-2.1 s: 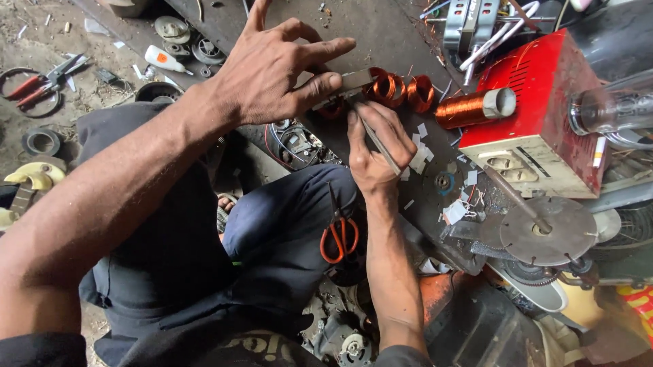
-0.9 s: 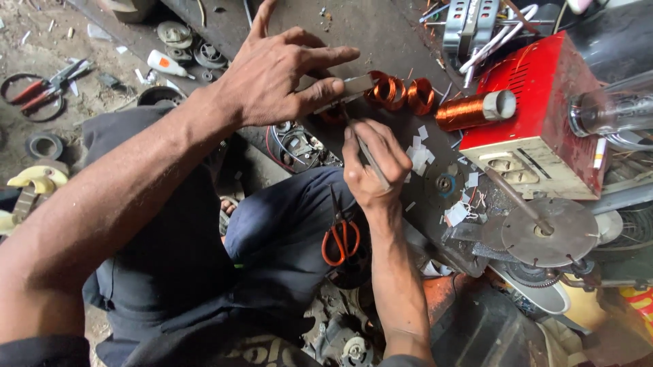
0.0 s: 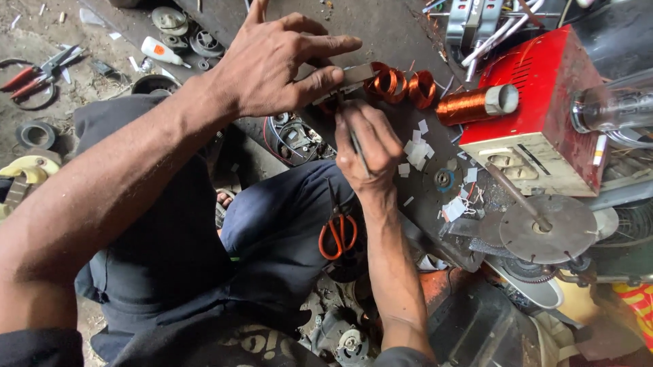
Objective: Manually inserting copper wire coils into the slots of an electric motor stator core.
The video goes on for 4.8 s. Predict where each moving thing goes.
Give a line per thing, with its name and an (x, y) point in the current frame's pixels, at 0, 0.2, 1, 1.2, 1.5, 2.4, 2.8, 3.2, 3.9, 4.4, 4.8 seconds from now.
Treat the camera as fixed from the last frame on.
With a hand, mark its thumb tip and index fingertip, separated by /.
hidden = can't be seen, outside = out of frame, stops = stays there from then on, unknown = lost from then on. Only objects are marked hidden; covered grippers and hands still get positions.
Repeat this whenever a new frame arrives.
thin flat stick tool: (355, 140) (354, 137) (355, 139) (354, 142) (365, 145) (366, 131) (376, 134) (374, 135) (371, 142) (362, 144) (370, 138)
left hand: (338, 75)/(353, 44) (340, 72)/(349, 42) (340, 70)/(345, 32) (339, 72)/(350, 35) (338, 72)/(349, 41) (337, 80)/(343, 49) (328, 79)/(336, 28) (327, 79)/(339, 38) (324, 81)/(340, 54) (325, 81)/(343, 53) (326, 87)/(343, 53)
right hand: (343, 115)/(342, 106) (349, 128)/(349, 116) (343, 113)/(344, 104) (346, 120)/(346, 116) (353, 127)/(355, 118) (347, 115)/(350, 104) (356, 110)/(359, 98) (354, 116)/(356, 105) (356, 121)/(357, 112) (351, 123)/(351, 115) (353, 121)/(355, 112)

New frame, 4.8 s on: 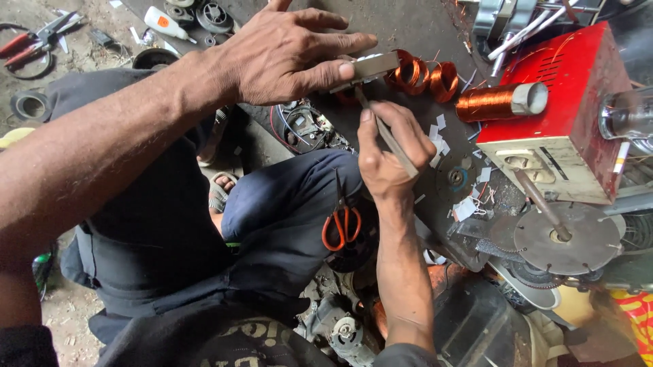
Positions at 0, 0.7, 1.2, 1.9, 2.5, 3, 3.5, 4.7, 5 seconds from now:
thin flat stick tool: (387, 135) (400, 156) (371, 140) (278, 288) hidden hidden hidden hidden hidden
small white insulation paper piece: hidden hidden hidden hidden hidden (416, 202) (376, 186) (372, 182) (370, 187)
left hand: (346, 75)/(366, 40) (350, 74)/(367, 41) (345, 76)/(364, 44) (360, 64)/(362, 29) (355, 66)/(363, 25) (381, 212)/(387, 202) (367, 190)/(363, 198) (375, 202)/(374, 189) (375, 204)/(376, 187)
right hand: (370, 116)/(373, 105) (382, 134)/(381, 127) (361, 101)/(362, 87) (281, 292)/(273, 286) (403, 185)/(419, 165) (419, 210)/(424, 205) (368, 191)/(382, 185) (366, 184)/(371, 185) (366, 187)/(366, 190)

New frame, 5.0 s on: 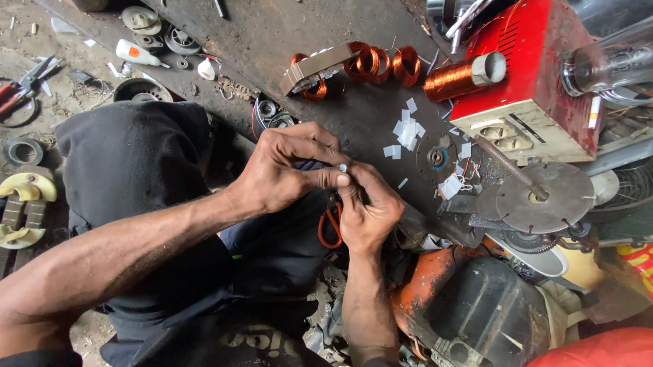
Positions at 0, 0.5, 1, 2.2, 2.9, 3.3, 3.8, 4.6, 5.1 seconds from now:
small white insulation paper piece: (343, 168) (343, 172) (342, 172) (317, 79) (314, 76) (317, 78) hidden hidden hidden
left hand: (348, 183)/(346, 166) (344, 184)/(348, 169) (344, 180)/(345, 171) (292, 73)/(304, 62) (287, 74)/(302, 64) (288, 76)/(300, 70) (286, 76)/(295, 70) (291, 81)/(296, 75) (290, 80)/(300, 72)
right hand: (340, 169)/(341, 173) (336, 175)/(345, 177) (336, 170)/(339, 175) (325, 90)/(323, 83) (323, 91)/(316, 79) (324, 91)/(316, 78) (332, 83)/(334, 82) (325, 65)/(337, 81) (325, 69)/(327, 73)

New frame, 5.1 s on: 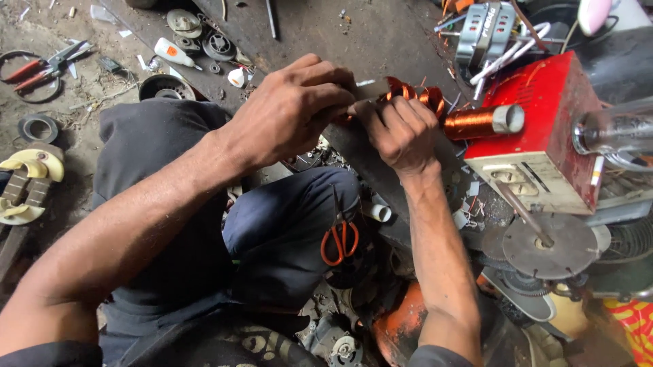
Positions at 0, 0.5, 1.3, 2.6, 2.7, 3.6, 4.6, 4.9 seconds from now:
steel stator core with copper winding: (356, 95) (352, 81) (347, 82) (350, 82) (349, 85) (352, 83) (347, 82) (346, 83)
left hand: (339, 110)/(349, 105) (335, 104)/(368, 61) (322, 106)/(339, 93) (328, 109)/(334, 97) (326, 106)/(329, 99) (324, 110)/(331, 99) (329, 104)/(334, 99) (327, 102)/(346, 97)
right hand: (366, 103)/(367, 106) (363, 107)/(372, 99) (334, 114)/(347, 111) (336, 112)/(351, 110) (335, 110)/(350, 108) (335, 112)/(342, 99) (343, 108)/(350, 119) (337, 107)/(343, 107)

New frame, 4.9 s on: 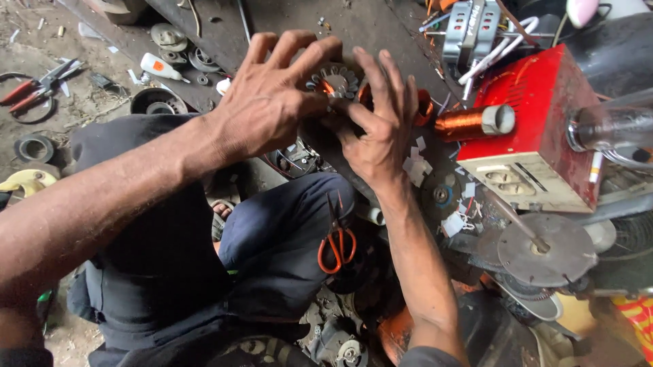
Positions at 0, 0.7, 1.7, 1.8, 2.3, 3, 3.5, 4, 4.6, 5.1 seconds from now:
steel stator core with copper winding: (332, 85) (332, 76) (338, 90) (336, 95) (353, 112) (355, 125) (355, 120) (358, 117) (359, 117) (362, 112)
left hand: (312, 106)/(332, 100) (314, 98)/(325, 92) (305, 114)/(340, 104) (309, 115)/(343, 102) (347, 136)/(369, 73) (325, 137)/(353, 129) (338, 138)/(355, 126) (338, 137)/(354, 126) (340, 134)/(356, 124) (343, 127)/(359, 122)
right hand: (325, 109)/(331, 109) (327, 106)/(338, 115) (346, 125)/(350, 116) (368, 141)/(375, 128) (379, 152)/(390, 139) (334, 138)/(346, 131) (331, 142)/(350, 147) (340, 141)/(357, 142) (337, 145)/(349, 139) (341, 134)/(360, 136)

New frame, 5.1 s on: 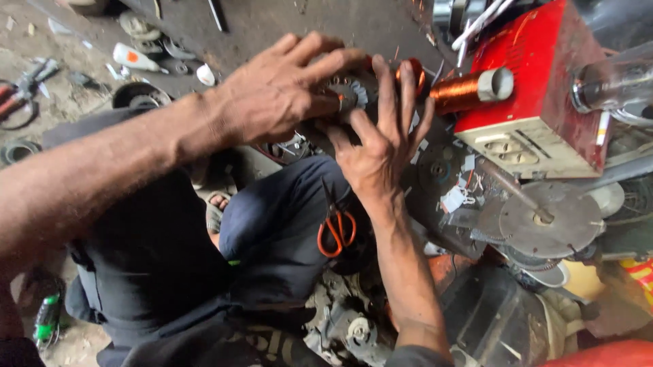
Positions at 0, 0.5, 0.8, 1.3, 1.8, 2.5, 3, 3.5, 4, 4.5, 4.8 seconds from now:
steel stator core with copper winding: (343, 97) (338, 103) (340, 105) (338, 122) (336, 111) (339, 106) (340, 102) (319, 65) (319, 68) (329, 73) (332, 75)
left hand: (325, 116)/(341, 108) (321, 133)/(333, 113) (321, 133)/(333, 117) (302, 139)/(333, 118) (324, 146)/(357, 61) (315, 126)/(335, 76) (326, 144)/(350, 45) (318, 115)/outside (304, 99)/(304, 49) (323, 108)/(314, 60) (324, 102)/(321, 44)
right hand: (325, 123)/(344, 123) (334, 133)/(343, 126) (334, 138)/(340, 128) (326, 148)/(381, 86) (317, 140)/(349, 81) (331, 131)/(352, 93) (363, 114)/(381, 85) (370, 92)/(383, 52) (310, 109)/(341, 84) (307, 104)/(339, 96) (316, 121)/(328, 124)

